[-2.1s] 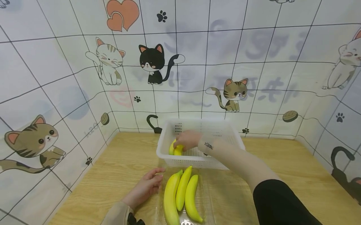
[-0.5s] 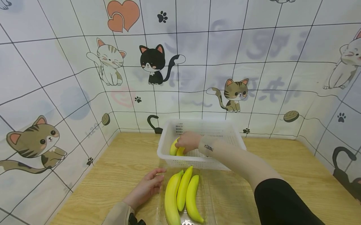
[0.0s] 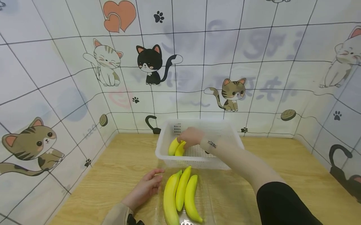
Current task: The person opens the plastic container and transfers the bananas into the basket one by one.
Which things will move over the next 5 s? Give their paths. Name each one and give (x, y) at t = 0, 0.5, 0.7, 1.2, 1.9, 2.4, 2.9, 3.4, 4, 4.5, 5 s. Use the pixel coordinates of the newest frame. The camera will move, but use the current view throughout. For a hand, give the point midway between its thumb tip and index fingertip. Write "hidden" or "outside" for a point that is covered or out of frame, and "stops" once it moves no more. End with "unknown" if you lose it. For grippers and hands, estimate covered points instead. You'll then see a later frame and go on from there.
right hand: (183, 147) (181, 141) (180, 149) (179, 173) (183, 198) (190, 195) (191, 197) (193, 199) (193, 202) stops

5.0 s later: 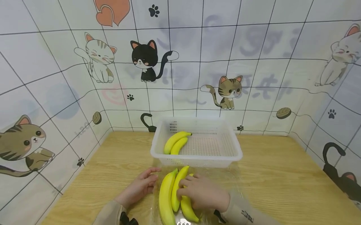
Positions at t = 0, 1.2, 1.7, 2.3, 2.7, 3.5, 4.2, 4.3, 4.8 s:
yellow banana: (186, 202) (187, 203) (187, 204) (184, 203) (183, 203) (178, 202) stops
right hand: (189, 202) (189, 205) (188, 207) (186, 208) (185, 206) (180, 203) (179, 199) stops

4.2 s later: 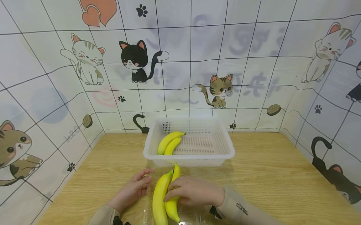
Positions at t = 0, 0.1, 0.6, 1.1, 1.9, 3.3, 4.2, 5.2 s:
yellow banana: (171, 202) (171, 202) (171, 201) (171, 201) (171, 200) (173, 197) (175, 194) (177, 189)
right hand: (173, 200) (173, 200) (172, 200) (172, 200) (173, 200) (176, 194) (176, 191) (179, 186)

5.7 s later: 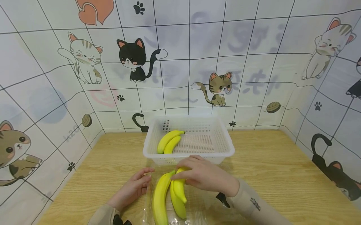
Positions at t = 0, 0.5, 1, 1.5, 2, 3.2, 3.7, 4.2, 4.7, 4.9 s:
yellow banana: (178, 185) (180, 183) (179, 178) (179, 174) (179, 168) (179, 148) (177, 143) (178, 139) stops
right hand: (180, 180) (182, 178) (181, 175) (181, 172) (182, 165) (182, 146) (181, 141) (181, 138) stops

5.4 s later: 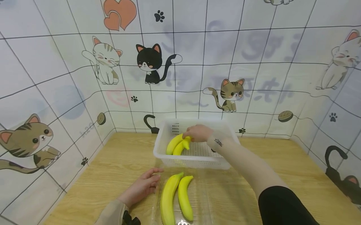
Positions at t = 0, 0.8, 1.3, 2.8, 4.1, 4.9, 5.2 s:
yellow banana: (186, 142) (189, 146) (190, 147) (194, 144) stops
right hand: (189, 141) (191, 146) (192, 146) (184, 147) (183, 196) (184, 199) (184, 199)

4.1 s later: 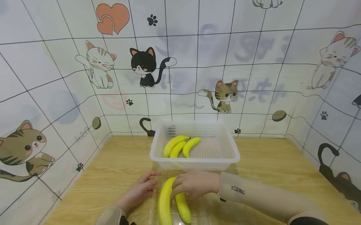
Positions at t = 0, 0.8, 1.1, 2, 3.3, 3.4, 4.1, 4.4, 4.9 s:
yellow banana: (181, 201) (180, 202) (181, 203) (180, 203) (177, 198) (176, 198) (177, 192) (178, 190) (179, 183)
right hand: (180, 198) (181, 200) (181, 201) (180, 202) (178, 197) (178, 197) (179, 189) (180, 187) (180, 179)

